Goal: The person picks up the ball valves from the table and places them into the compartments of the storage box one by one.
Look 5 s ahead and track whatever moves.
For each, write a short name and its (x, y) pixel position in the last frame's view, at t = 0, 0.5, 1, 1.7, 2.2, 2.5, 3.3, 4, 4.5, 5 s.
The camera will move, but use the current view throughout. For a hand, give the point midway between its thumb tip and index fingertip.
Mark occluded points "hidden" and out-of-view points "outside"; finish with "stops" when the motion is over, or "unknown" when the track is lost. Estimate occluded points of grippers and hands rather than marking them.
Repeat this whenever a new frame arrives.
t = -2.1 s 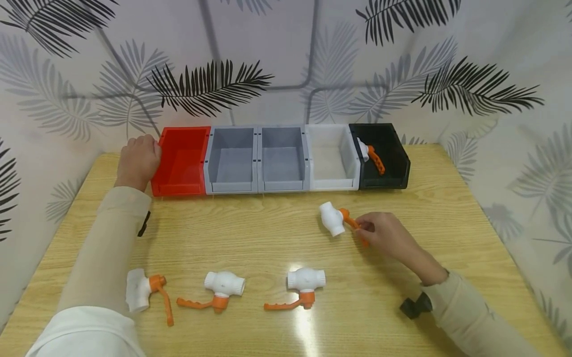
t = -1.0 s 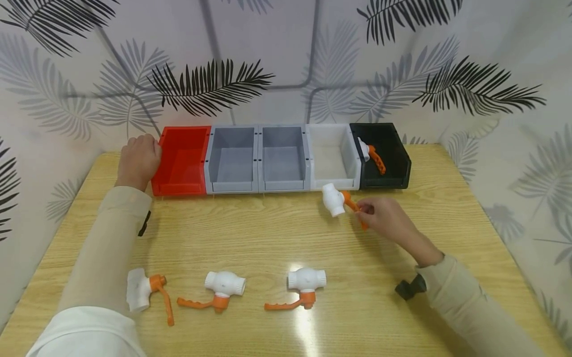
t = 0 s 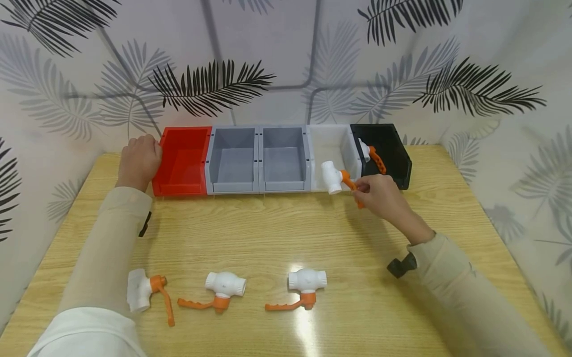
white ball valve with orange handle: (336, 178) (333, 165) (329, 158) (327, 148) (324, 148) stops
right hand: (348, 192) (346, 181) (343, 174) (342, 167) (337, 164) (336, 164) (333, 165) stops

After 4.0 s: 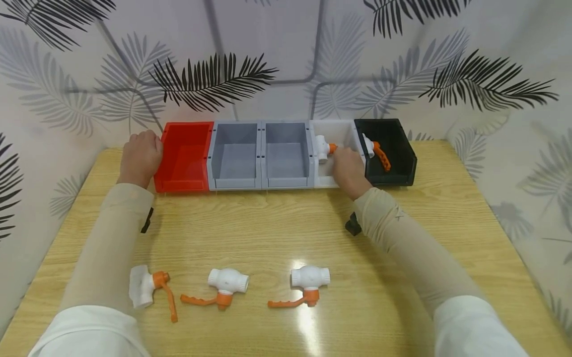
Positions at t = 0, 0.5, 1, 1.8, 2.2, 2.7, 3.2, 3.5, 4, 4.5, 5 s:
right hand: (335, 162) (335, 162) (334, 163) (337, 165) (341, 183) (347, 231) (331, 273) (315, 298) (298, 297) (298, 294) (303, 298)

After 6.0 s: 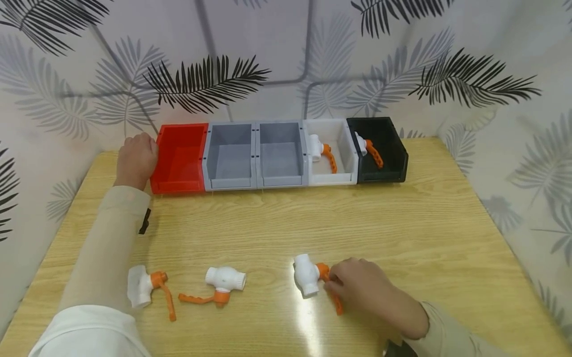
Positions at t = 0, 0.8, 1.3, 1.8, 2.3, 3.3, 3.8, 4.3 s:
white ball valve with orange handle: (311, 274) (316, 274) (315, 274) (313, 274) (312, 271) (311, 260) (307, 254) (306, 247)
right hand: (329, 280) (332, 266) (330, 266) (329, 268) (328, 265) (326, 257) (324, 251) (323, 245)

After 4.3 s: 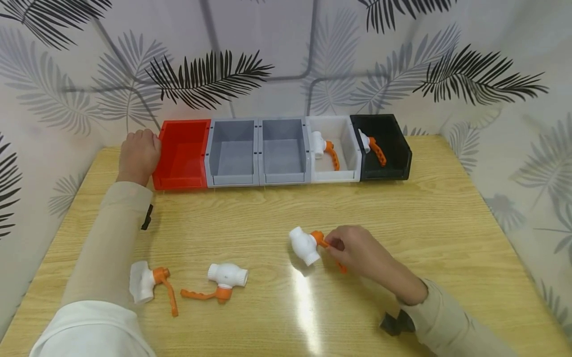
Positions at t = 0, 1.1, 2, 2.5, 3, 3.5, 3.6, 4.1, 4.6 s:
white ball valve with orange handle: (308, 244) (305, 230) (303, 220) (302, 215) (299, 209) (297, 202) (296, 201) (294, 197) (291, 187)
right hand: (325, 243) (322, 232) (319, 222) (318, 218) (316, 212) (312, 206) (312, 206) (309, 203) (306, 195)

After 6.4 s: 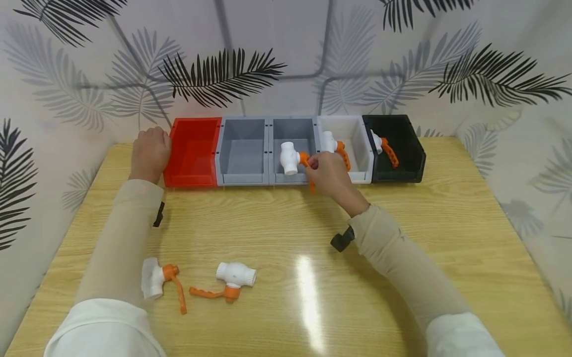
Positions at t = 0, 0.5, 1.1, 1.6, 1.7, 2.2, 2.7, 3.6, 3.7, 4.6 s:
white ball valve with orange handle: (293, 158) (289, 151) stops
right hand: (308, 169) (306, 166) (304, 160) (297, 153) (298, 152) (296, 155) (295, 158) (294, 161) (294, 161) (320, 179)

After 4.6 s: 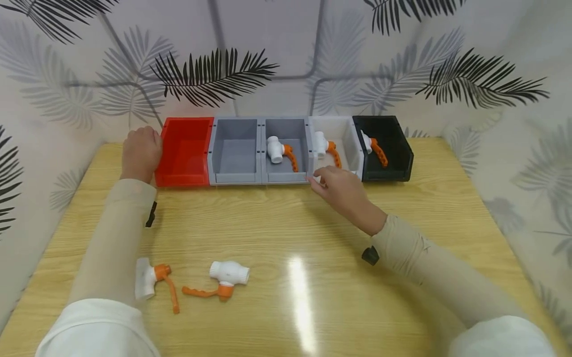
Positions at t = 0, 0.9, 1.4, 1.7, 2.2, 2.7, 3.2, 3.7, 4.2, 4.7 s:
left hand: (166, 140) (165, 139) (165, 139) (165, 139) (165, 140) (165, 140) (163, 139) (159, 146) (162, 213) (186, 266)
right hand: (312, 178) (379, 180) (409, 153) (402, 144) (398, 136) (392, 132) stops

